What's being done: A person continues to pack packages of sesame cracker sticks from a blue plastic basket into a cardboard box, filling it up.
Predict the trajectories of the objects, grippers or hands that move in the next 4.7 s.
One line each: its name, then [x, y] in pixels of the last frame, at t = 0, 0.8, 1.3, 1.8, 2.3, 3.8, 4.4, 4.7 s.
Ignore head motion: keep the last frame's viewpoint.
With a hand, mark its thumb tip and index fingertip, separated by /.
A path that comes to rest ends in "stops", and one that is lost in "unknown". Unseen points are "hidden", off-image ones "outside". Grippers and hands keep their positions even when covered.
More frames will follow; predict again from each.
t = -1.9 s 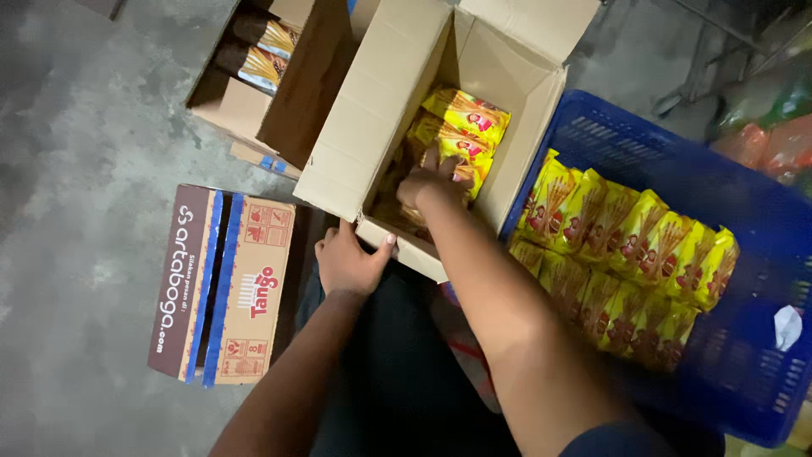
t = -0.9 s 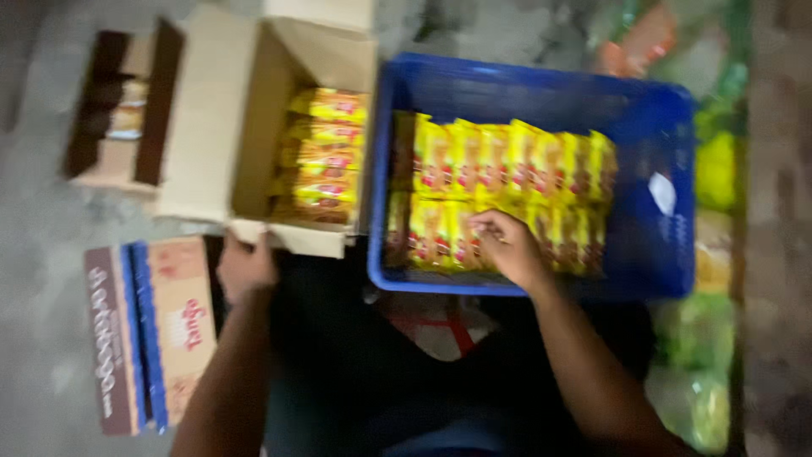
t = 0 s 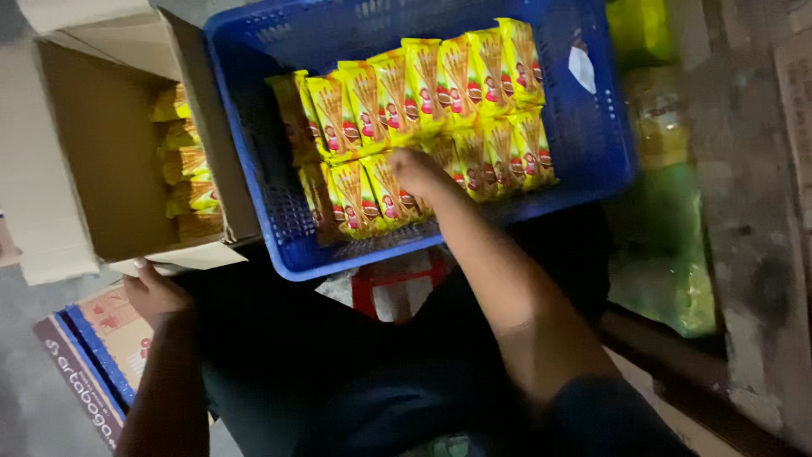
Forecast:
yellow cracker stick packet: [412, 182] [409, 186] [397, 186] [405, 179] [120, 118] [205, 127] [201, 129] [198, 129]
left hand: [139, 266]/[137, 256] [145, 271]/[142, 262] [143, 272]/[134, 263] [150, 259]/[138, 266] [179, 255]/[150, 261] [180, 255]/[164, 263] [192, 257]/[169, 265] [192, 257]/[172, 267]
right hand: [396, 171]/[390, 179] [384, 200]/[396, 194] [370, 180]/[413, 146] [391, 180]/[401, 158] [133, 139]/[113, 91] [189, 151]/[182, 127] [171, 167]/[187, 132] [174, 165]/[183, 139]

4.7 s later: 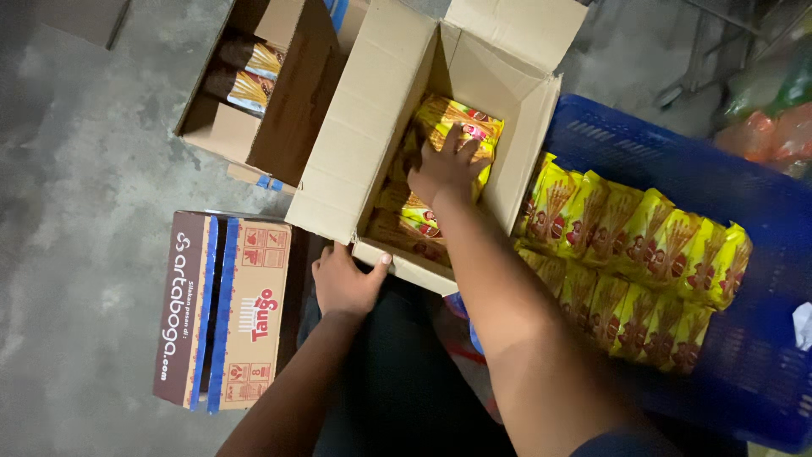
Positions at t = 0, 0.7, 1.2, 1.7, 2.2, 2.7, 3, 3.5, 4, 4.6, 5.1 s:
yellow cracker stick packet: [689, 339] [689, 339] [689, 339] [689, 339] [703, 334] [704, 331] [705, 327] [666, 327] [698, 309] [466, 112] [480, 119]
left hand: [389, 263]/[356, 255] [390, 257]/[355, 244] [376, 250]/[342, 235] [344, 236]/[336, 246] [341, 231]/[329, 239] [336, 224]/[324, 233] [335, 231]/[323, 229] [332, 232]/[317, 234] [347, 249]/[328, 234] [383, 252]/[354, 239] [388, 256]/[362, 254]
right hand: [413, 169]/[427, 149] [416, 158]/[444, 115] [574, 303]/[563, 294] [671, 354]/[662, 351] [683, 344]/[679, 335] [706, 338]/[713, 350] [713, 344]/[723, 328] [665, 344]/[684, 309] [713, 325]/[730, 287] [478, 148]/[474, 96] [463, 127]/[461, 96]

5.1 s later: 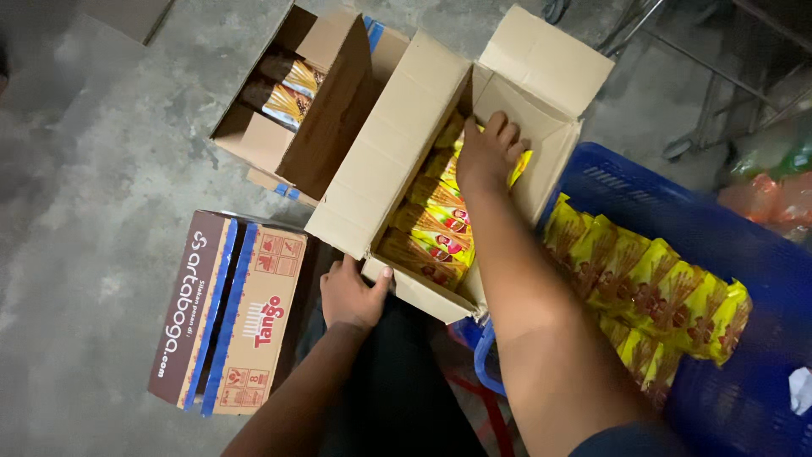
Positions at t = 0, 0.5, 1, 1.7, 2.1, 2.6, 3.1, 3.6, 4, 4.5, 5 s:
yellow cracker stick packet: [726, 322] [726, 322] [726, 322] [726, 322] [726, 322] [726, 322] [727, 320] [722, 337] [656, 346] [658, 345] [597, 282]
left hand: [390, 275]/[364, 269] [388, 282]/[361, 277] [389, 280]/[363, 275] [384, 269]/[359, 257] [363, 256]/[350, 246] [363, 246]/[359, 234] [367, 253]/[360, 252] [344, 238]/[331, 238] [357, 247]/[347, 241] [363, 264]/[348, 236] [387, 264]/[357, 249]
right hand: [475, 158]/[476, 129] [437, 180]/[456, 156] [436, 186]/[461, 145] [513, 264]/[500, 254] [659, 391]/[645, 379] [748, 379]/[736, 364] [734, 354]/[716, 348] [736, 395]/[715, 375] [673, 368]/[694, 363] [658, 372]/[700, 337] [607, 333]/[631, 276]

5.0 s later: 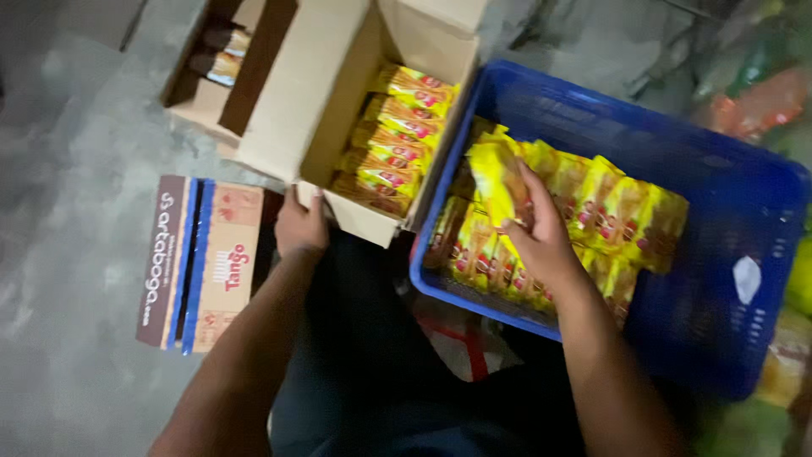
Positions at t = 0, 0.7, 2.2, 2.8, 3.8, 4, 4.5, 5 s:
yellow cracker stick packet: [500, 182] [369, 178] [369, 178] [380, 183] [383, 190] stops
yellow cracker stick packet: [624, 213] [624, 213] [624, 213] [624, 213] [624, 213] [624, 213] [624, 213] [642, 229]
left hand: [317, 194]/[295, 188] [329, 203]/[313, 202] [331, 199]/[314, 203] [334, 201]/[316, 208] [310, 192]/[294, 187] [308, 188]/[303, 191] [295, 180]/[290, 196] [293, 176]/[287, 185]
right hand: [509, 225]/[520, 166] [371, 195]/[347, 170] [351, 191]/[357, 187] [380, 198]/[367, 176] [563, 267]/[553, 254] [591, 306]/[589, 292] [662, 260]/[661, 258] [618, 271]/[645, 264]

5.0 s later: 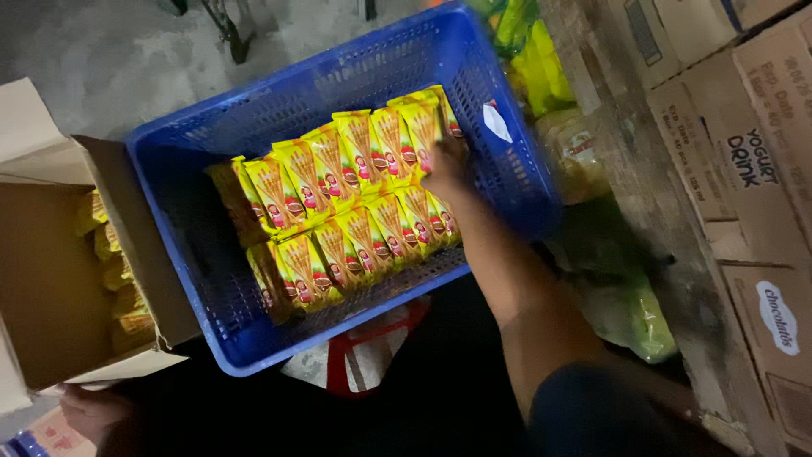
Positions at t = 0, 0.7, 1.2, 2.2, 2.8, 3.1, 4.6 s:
yellow cracker stick packet: [424, 132] [422, 135] [280, 214] [156, 293] [145, 297] [139, 289] [139, 289]
left hand: [50, 385]/[76, 384] [111, 371]/[81, 369] [99, 368]/[90, 375] [107, 362]/[116, 370] [115, 361]/[118, 373] [105, 362]/[112, 372] [106, 358]/[103, 362]
right hand: [425, 186]/[435, 165] [415, 150]/[405, 142] [270, 242]/[237, 206] [160, 309]/[128, 301] [151, 317]/[132, 309] [158, 303]/[116, 297] [315, 248]/[311, 245]

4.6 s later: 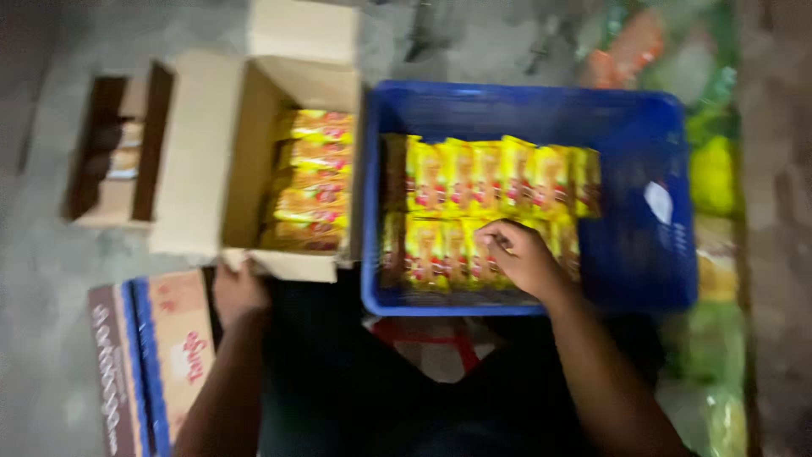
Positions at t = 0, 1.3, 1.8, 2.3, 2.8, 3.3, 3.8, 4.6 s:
yellow cracker stick packet: [552, 180] [551, 179] [543, 193] [542, 204] [534, 210] [297, 178] [307, 168] [311, 178]
left hand: [246, 260]/[233, 262] [213, 257]/[218, 270] [213, 261]/[218, 267] [214, 258]/[219, 263] [247, 274]/[234, 273] [262, 262]/[245, 266] [264, 261]/[251, 271] [269, 262]/[255, 274]
right hand: [485, 242]/[478, 238] [541, 207]/[541, 210] [553, 213]/[552, 187] [531, 230]/[566, 196] [543, 250]/[544, 197] [324, 210]/[293, 159] [305, 190]/[276, 171] [282, 230]/[285, 191]

